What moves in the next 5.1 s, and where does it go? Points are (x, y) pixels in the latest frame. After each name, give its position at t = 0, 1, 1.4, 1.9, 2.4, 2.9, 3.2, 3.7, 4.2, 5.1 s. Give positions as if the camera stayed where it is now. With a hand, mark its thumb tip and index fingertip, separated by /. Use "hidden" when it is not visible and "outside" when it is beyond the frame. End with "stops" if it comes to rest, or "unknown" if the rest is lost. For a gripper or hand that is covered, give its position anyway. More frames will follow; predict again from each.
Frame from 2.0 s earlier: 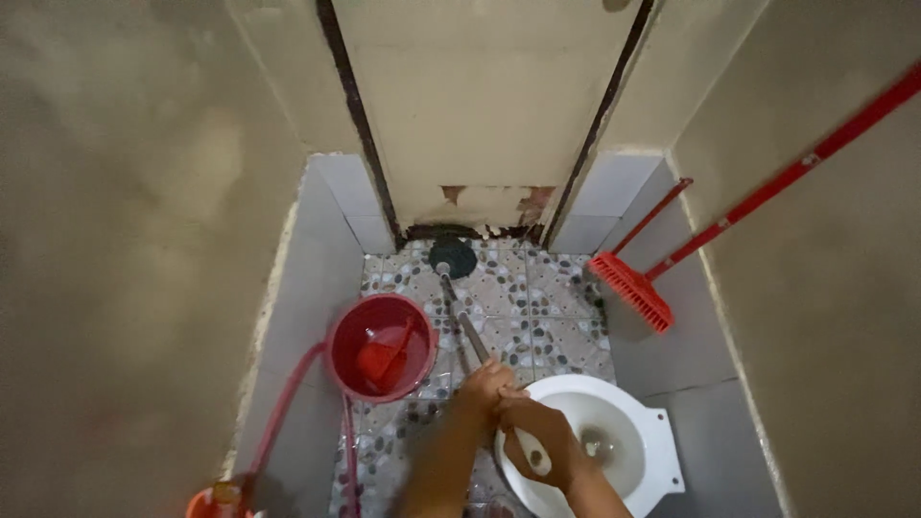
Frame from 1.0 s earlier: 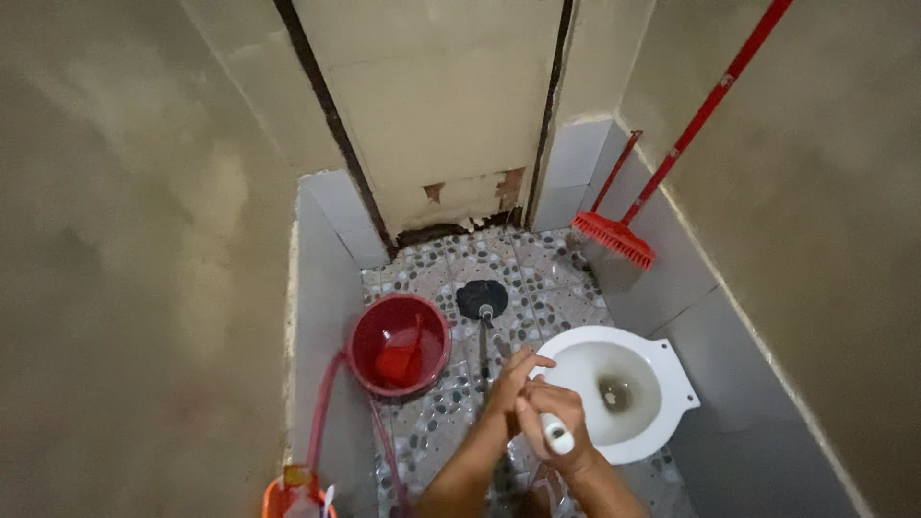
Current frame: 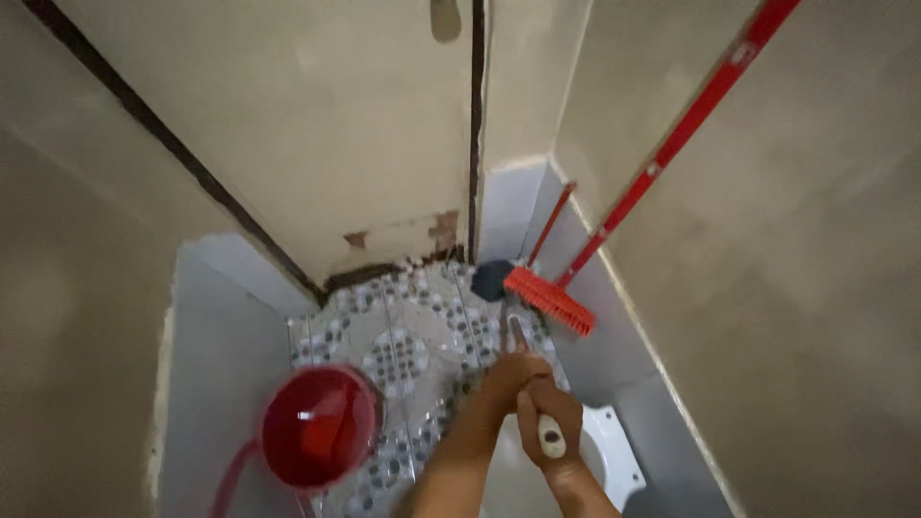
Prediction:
metal-handled mop with dark head: (520, 340) (599, 247) (648, 266) (669, 287) (645, 260) (645, 311) (638, 357) (571, 407) (423, 396) outside
left hand: (546, 395)/(548, 384) (549, 282)/(555, 274) (573, 290)/(579, 284) (659, 332)/(658, 328) (630, 303)/(634, 302) (607, 338)/(616, 339) (600, 375)/(610, 381) (540, 433)/(540, 432) (399, 455)/(410, 453) outside
right hand: (525, 395)/(527, 404) (618, 185)/(615, 205) (691, 197)/(683, 217) (729, 229)/(720, 246) (700, 211)/(686, 225) (708, 271)/(691, 286) (708, 330)/(688, 337) (654, 430)/(618, 416) (445, 478)/(424, 447) (317, 509)/(304, 510)

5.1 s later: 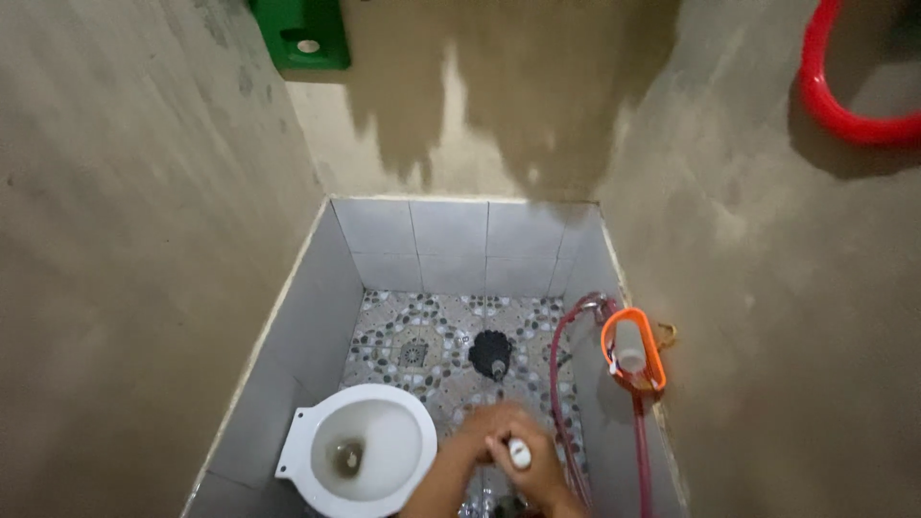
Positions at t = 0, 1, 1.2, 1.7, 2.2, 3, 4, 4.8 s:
metal-handled mop with dark head: (501, 403) (494, 289) (494, 298) (504, 401) (484, 431) (453, 315) (495, 465) (489, 317)
left hand: (524, 447)/(517, 437) (523, 319)/(522, 311) (521, 326)/(519, 325) (544, 460)/(543, 451) (520, 490)/(516, 482) (468, 370)/(474, 369) outside/(530, 517) (492, 379)/(493, 379)
right hand: (491, 442)/(503, 447) (503, 285)/(506, 297) (502, 298)/(505, 310) (528, 455)/(534, 468) (500, 485)/(508, 496) (450, 362)/(454, 363) outside (464, 361)/(471, 369)

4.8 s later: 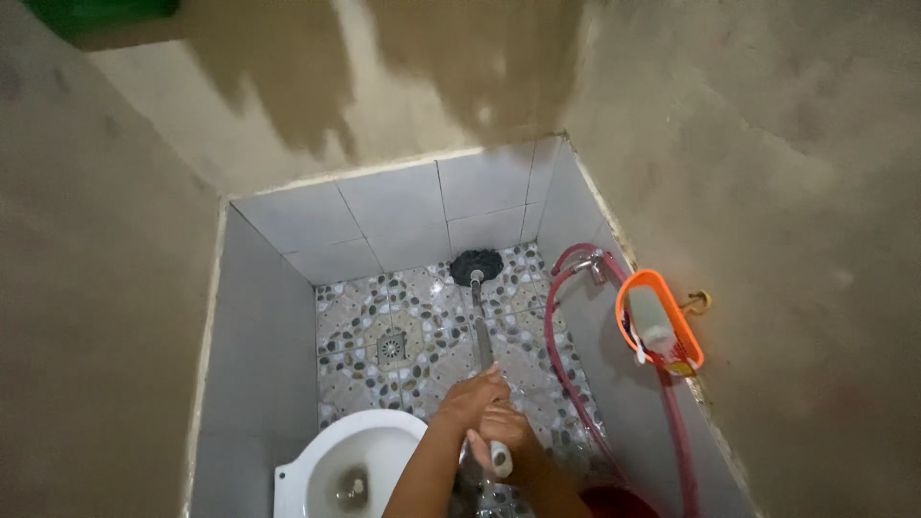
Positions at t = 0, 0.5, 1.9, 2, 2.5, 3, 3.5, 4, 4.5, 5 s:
metal-handled mop with dark head: (484, 345) (522, 378) (571, 360) (571, 346) (570, 368) outside (465, 478) (411, 351) (433, 387) outside
left hand: (502, 409)/(502, 405) (555, 444)/(554, 435) (575, 413)/(583, 413) (576, 400)/(585, 400) (589, 427)/(588, 421) outside (518, 517)/(513, 509) (449, 391)/(448, 399) (477, 414)/(472, 420) outside
right hand: (473, 433)/(485, 443) (521, 472)/(540, 488) (563, 436)/(568, 444) (567, 433)/(573, 442) (574, 445)/(588, 461) outside outside (434, 424)/(444, 432) (461, 464)/(471, 472) outside

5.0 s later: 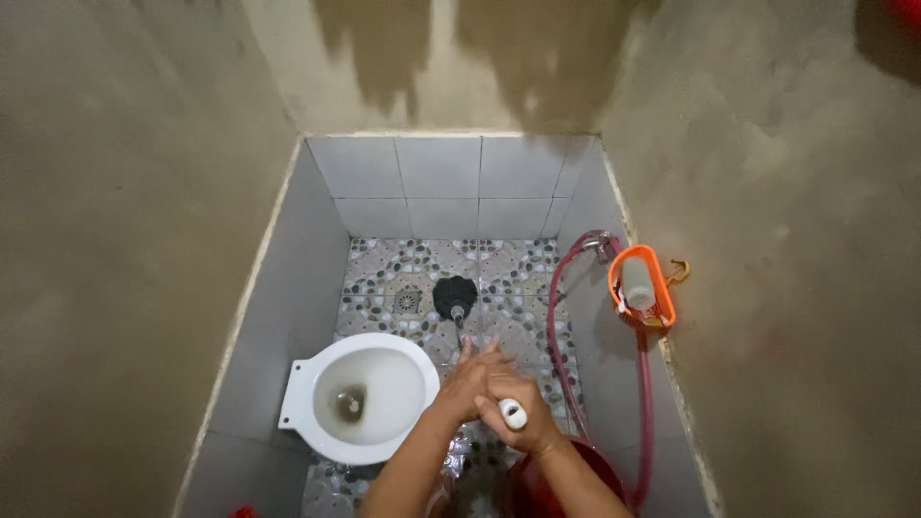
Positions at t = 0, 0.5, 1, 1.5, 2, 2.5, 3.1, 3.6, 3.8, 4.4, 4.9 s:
metal-handled mop with dark head: (471, 353) (451, 373) (404, 256) (425, 262) (513, 350) (518, 378) (485, 278) (469, 230) (475, 213) (493, 208) (486, 202)
left hand: (507, 398)/(512, 378) (497, 421)/(506, 393) (412, 296)/(433, 278) (464, 305)/(462, 302) (562, 412)/(564, 404) (557, 443)/(560, 427) (508, 342)/(512, 338) (498, 252)/(499, 253) (497, 233)/(497, 230) (496, 230)/(495, 221) (490, 228)/(490, 223)
right hand: (481, 400)/(491, 408) (468, 444)/(483, 453) (426, 331)/(432, 336) (443, 314)/(443, 315) (545, 418)/(552, 427) (562, 423)/(559, 433) (488, 319)/(490, 326) (462, 249)/(467, 257) (463, 185)/(475, 208) (482, 132)/(493, 154) (483, 129)/(491, 144)

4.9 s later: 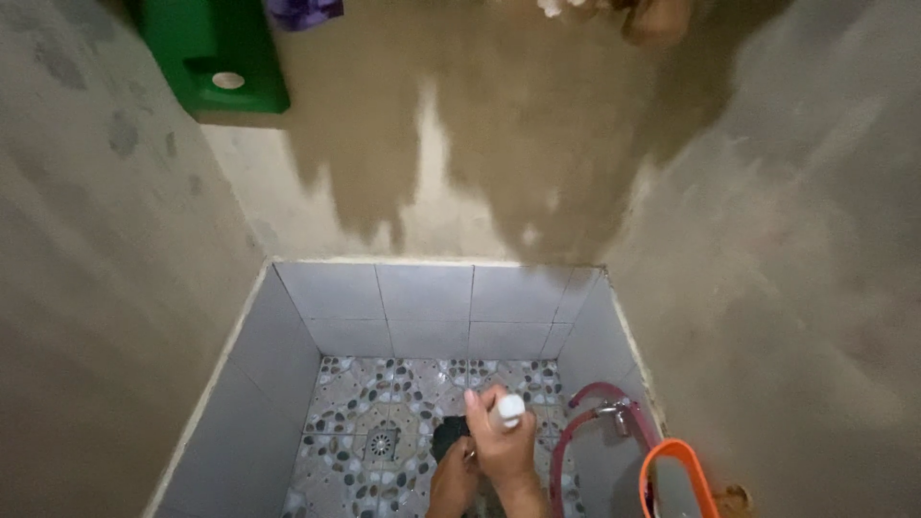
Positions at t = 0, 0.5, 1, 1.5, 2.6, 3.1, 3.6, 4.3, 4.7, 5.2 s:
metal-handled mop with dark head: (473, 452) (459, 415) (460, 395) (473, 376) (468, 365) (482, 295) (468, 287) (458, 328) (454, 336) (434, 322)
left hand: (478, 451)/(478, 440) (468, 428)/(467, 415) (464, 413)/(465, 406) (483, 391)/(467, 378) (456, 449)/(448, 415) (470, 517)/(454, 484) (458, 428)/(451, 414) (465, 403)/(459, 387) (461, 397)/(458, 382) (447, 385)/(440, 372)
right hand: (469, 395)/(480, 414) (443, 344)/(448, 360) (449, 402)/(461, 372) (455, 448)/(465, 419) (447, 404)/(453, 402) (446, 363)/(449, 370) (431, 341)/(437, 339) (433, 391)/(429, 346) (421, 398)/(431, 363) (403, 386)/(435, 350)

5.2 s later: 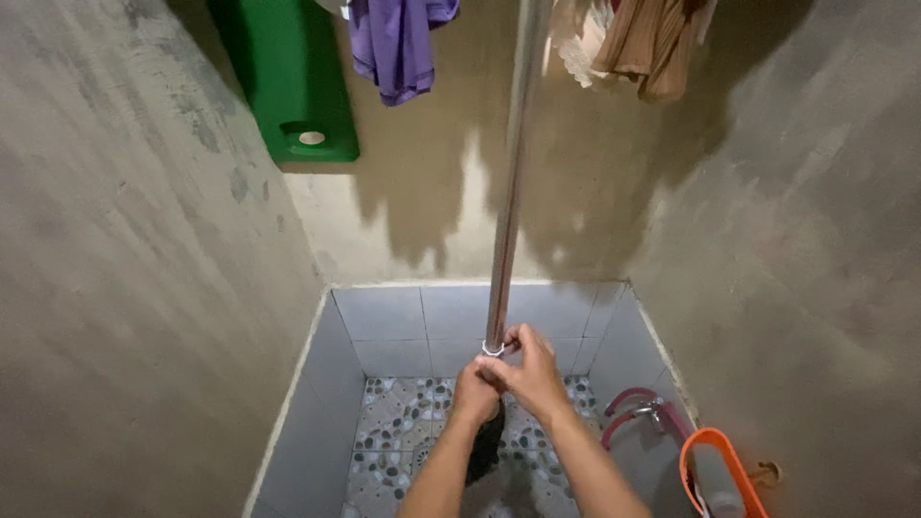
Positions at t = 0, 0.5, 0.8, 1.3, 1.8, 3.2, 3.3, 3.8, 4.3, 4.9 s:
metal-handled mop with dark head: (498, 314) (468, 318) (449, 312) (415, 318) (393, 320) (393, 308) (394, 308) (411, 294) (403, 316) (408, 302)
left hand: (509, 371)/(501, 361) (484, 378)/(474, 368) (454, 374)/(448, 373) (430, 376)/(421, 366) (416, 381)/(411, 376) (399, 392)/(397, 378) (401, 392)/(399, 378) (397, 358)/(396, 352) (406, 392)/(405, 379) (408, 388)/(403, 381)
right hand: (481, 361)/(503, 334) (451, 363)/(455, 330) (418, 362)/(429, 323) (395, 365)/(392, 331) (372, 363)/(367, 340) (341, 364)/(320, 322) (341, 360)/(321, 337) (369, 301)/(367, 323) (364, 363)/(344, 317) (361, 324)/(375, 344)

